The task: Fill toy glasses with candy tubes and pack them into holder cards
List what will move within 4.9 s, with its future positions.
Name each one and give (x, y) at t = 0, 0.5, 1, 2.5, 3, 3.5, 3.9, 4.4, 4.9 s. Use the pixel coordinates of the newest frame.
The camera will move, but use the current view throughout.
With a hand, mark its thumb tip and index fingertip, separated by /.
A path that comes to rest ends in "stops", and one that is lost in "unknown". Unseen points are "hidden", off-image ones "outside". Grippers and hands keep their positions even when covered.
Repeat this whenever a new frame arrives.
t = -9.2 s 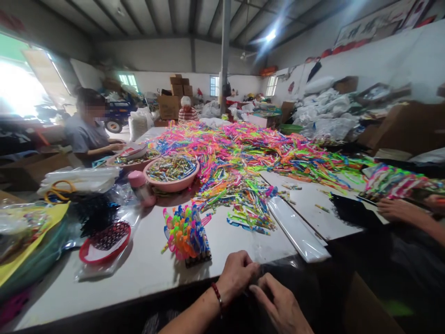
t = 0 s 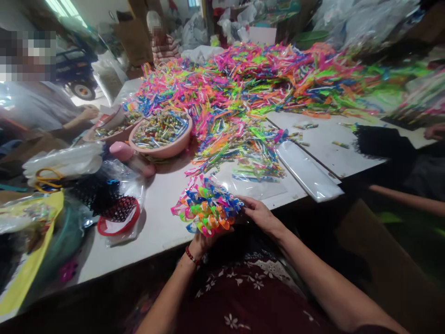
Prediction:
clear plastic bag: (257, 184) (257, 184) (257, 184) (225, 194) (222, 194) (223, 191) (225, 188) (225, 190) (221, 187)
holder card of colorful toy glasses: (210, 208) (211, 237) (219, 250) (219, 246) (227, 241) (221, 241) (225, 238) (225, 239) (226, 227)
right hand: (237, 208)/(232, 197) (237, 204)/(228, 198) (235, 205)/(225, 202) (243, 205)/(233, 201) (249, 213)/(249, 209) (250, 214)/(256, 219) (246, 205)/(246, 200) (252, 213)/(248, 213) (251, 200)/(247, 202)

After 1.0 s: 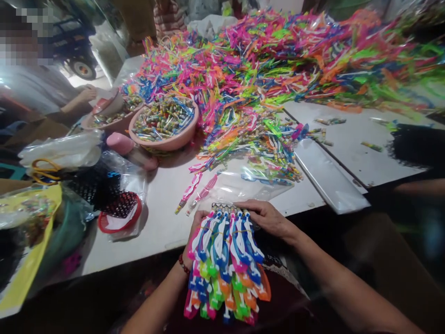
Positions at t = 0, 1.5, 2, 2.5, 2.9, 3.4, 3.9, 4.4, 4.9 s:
clear plastic bag: (249, 190) (232, 197) (229, 198) (231, 195) (233, 192) (234, 193) (229, 191) (229, 194) (227, 192)
holder card of colorful toy glasses: (224, 260) (223, 256) (233, 253) (227, 254) (232, 251) (232, 252) (234, 241) (235, 248) (233, 246)
right hand: (244, 212)/(232, 207) (253, 212)/(241, 206) (258, 221)/(258, 216) (260, 223)/(266, 229) (256, 212)/(255, 205) (261, 221)/(257, 220) (263, 209)/(257, 210) (254, 226)/(261, 234) (253, 224)/(262, 229)

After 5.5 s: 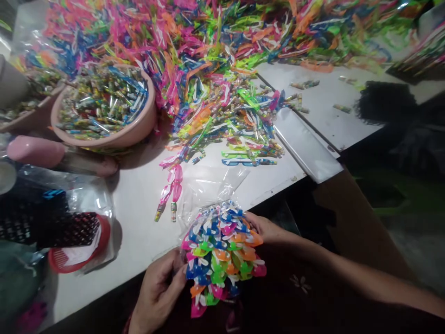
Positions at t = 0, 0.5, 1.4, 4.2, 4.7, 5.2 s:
clear plastic bag: (211, 197) (205, 200) (191, 188) hidden hidden (162, 241)
holder card of colorful toy glasses: (221, 252) (214, 225) (189, 179) hidden hidden (168, 246)
left hand: (185, 263)/(177, 282) (180, 240)/(174, 257) (117, 180)/(107, 202) (100, 235)/(102, 236) (98, 237)/(100, 242) (93, 245)/(91, 248)
right hand: (239, 238)/(244, 228) (237, 201)/(240, 202) (231, 143)/(223, 142) unknown

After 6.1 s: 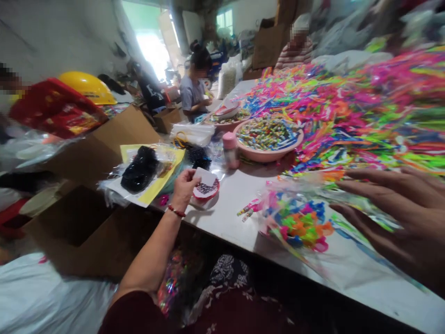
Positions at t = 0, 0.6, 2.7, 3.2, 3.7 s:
clear plastic bag: (296, 218) (318, 225) hidden (135, 300) (155, 322)
holder card of colorful toy glasses: (299, 223) (312, 227) hidden (134, 305) (155, 326)
left hand: (200, 177)/(197, 175) (324, 187)/(324, 196) unknown
right hand: (336, 201)/(332, 181) (366, 178)/(353, 185) unknown

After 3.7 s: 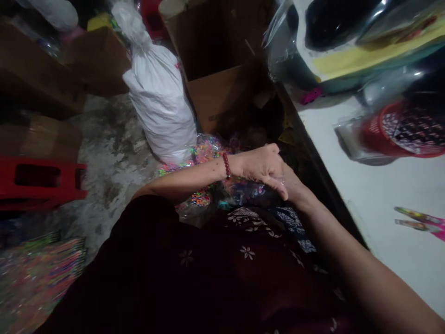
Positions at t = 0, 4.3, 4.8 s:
black perforated holder card: (415, 126) outside hidden
left hand: (289, 191)/(265, 179) outside unknown

